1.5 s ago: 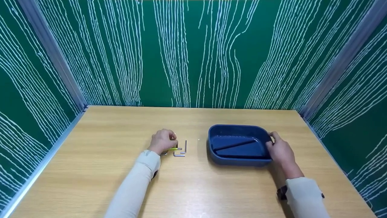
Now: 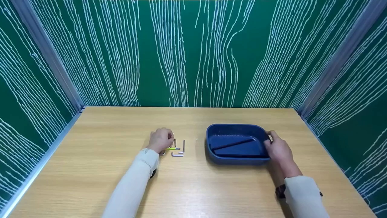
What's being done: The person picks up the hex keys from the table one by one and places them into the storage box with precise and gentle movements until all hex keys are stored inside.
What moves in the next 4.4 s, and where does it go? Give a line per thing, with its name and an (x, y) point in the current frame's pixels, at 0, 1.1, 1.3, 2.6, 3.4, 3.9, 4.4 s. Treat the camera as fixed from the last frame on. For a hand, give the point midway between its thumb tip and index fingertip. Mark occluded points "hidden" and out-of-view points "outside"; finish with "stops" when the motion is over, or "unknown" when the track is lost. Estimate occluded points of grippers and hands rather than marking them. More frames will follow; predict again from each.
bronze hex key: (175, 142) (177, 136) (178, 135) (196, 136) (210, 138) (222, 139) (233, 141)
left hand: (181, 138) (181, 132) (183, 132) (202, 133) (220, 136) (232, 137) (240, 141)

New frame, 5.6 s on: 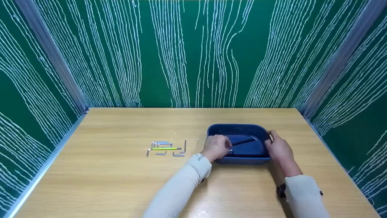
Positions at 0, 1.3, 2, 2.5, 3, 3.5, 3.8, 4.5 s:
left hand: (237, 147) (239, 149) (241, 146) (239, 141) (230, 135) (215, 133) (204, 134) (180, 136)

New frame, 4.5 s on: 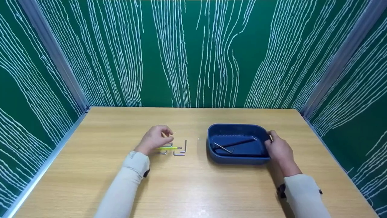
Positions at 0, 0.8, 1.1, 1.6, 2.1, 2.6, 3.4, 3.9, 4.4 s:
long yellow-green hex key: (166, 148) (166, 148) (166, 148) (165, 148) (164, 149) (163, 149) (166, 141) (185, 136) (195, 136)
left hand: (181, 135) (162, 147) stops

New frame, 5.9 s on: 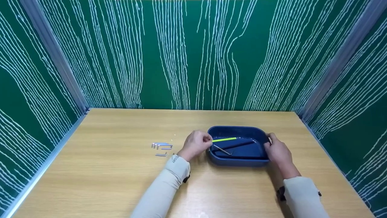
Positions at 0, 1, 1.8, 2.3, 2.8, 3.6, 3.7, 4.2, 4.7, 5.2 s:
long yellow-green hex key: (224, 139) (228, 143) (229, 146) (228, 147) (227, 148) stops
left hand: (219, 141) (225, 143) stops

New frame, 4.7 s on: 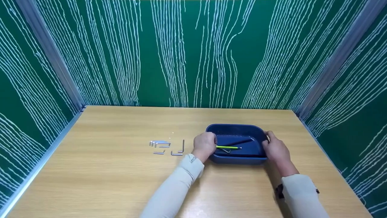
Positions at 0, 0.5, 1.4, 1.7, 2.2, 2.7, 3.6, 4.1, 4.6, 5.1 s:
left hand: (222, 143) (224, 144) (224, 140) (215, 136) (206, 134) (191, 133) (166, 134) (160, 139) stops

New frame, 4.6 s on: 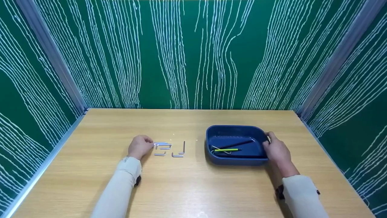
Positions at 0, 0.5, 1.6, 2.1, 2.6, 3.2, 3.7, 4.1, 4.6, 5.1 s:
small silver hex key: (157, 143) (157, 143) (154, 143) (155, 141) (168, 136) (191, 136) (210, 133) (218, 137) (220, 140) (220, 141)
left hand: (161, 142) (160, 143) (155, 143) (157, 139) (169, 138) (191, 137) (210, 134) (219, 137) (221, 139) (222, 140)

